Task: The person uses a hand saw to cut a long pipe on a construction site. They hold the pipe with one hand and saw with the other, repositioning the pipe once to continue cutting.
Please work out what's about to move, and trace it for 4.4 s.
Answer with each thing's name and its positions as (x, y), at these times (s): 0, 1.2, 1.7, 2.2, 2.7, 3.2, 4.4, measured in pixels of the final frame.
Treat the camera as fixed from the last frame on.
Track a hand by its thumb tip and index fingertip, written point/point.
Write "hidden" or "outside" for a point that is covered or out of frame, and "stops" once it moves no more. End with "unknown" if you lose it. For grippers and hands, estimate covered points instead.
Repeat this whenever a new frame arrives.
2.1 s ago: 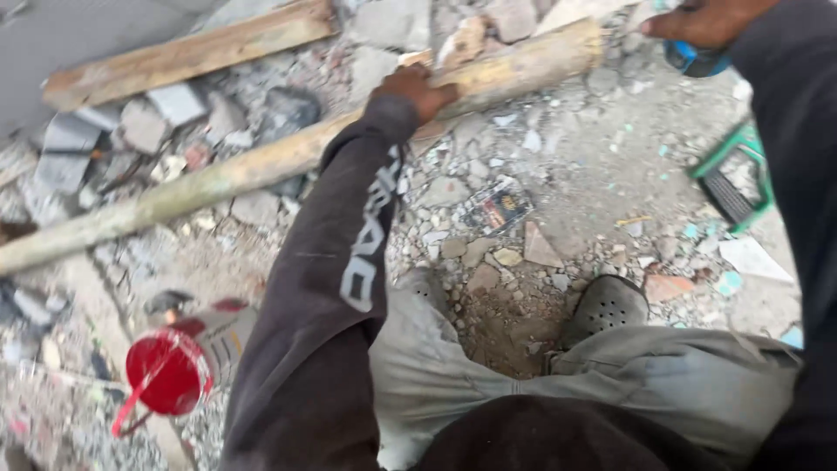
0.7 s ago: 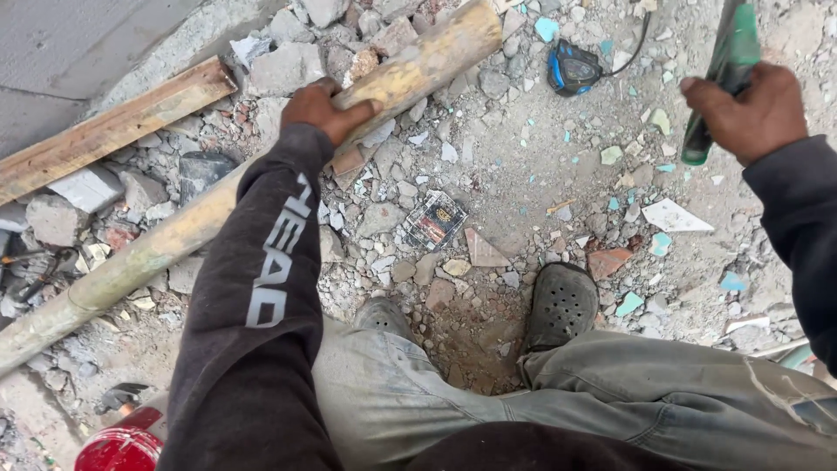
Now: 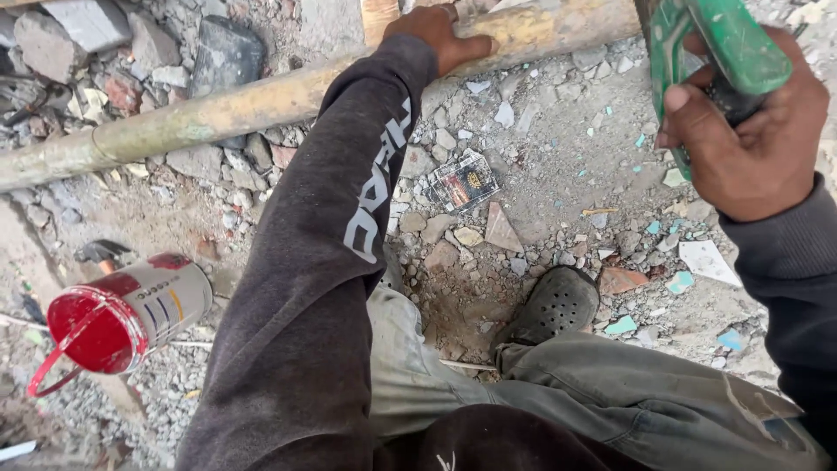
long bamboo pole: (268, 102) (259, 79) (252, 95) (248, 101) (243, 107) (228, 114) (243, 116)
green-handled hand saw: (680, 26) (526, 90) (508, 105) (516, 134) (512, 143) (517, 150) (518, 151)
left hand: (489, 45)/(448, 22) (489, 45)/(452, 44) (494, 42)/(455, 40) unknown
right hand: (681, 97)/(702, 57) (516, 157)/(536, 132) (490, 168)/(520, 134) (506, 210)/(532, 171) (506, 217)/(528, 183) (514, 232)/(521, 226) (516, 223)/(524, 213)

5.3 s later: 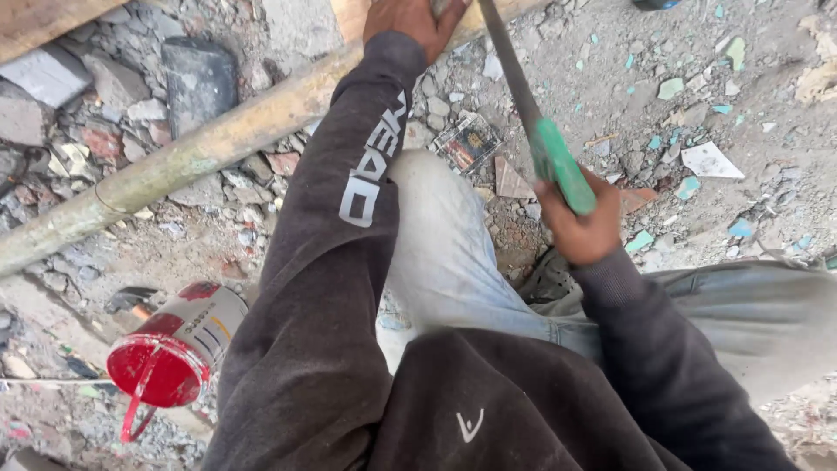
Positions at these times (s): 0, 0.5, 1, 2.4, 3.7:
long bamboo pole: (235, 133) (234, 128) hidden (301, 179) hidden
green-handled hand saw: (526, 102) (528, 103) (509, 37) outside hidden
right hand: (537, 174)/(540, 164) (541, 177)/(544, 160) (523, 120)/(525, 124) outside unknown

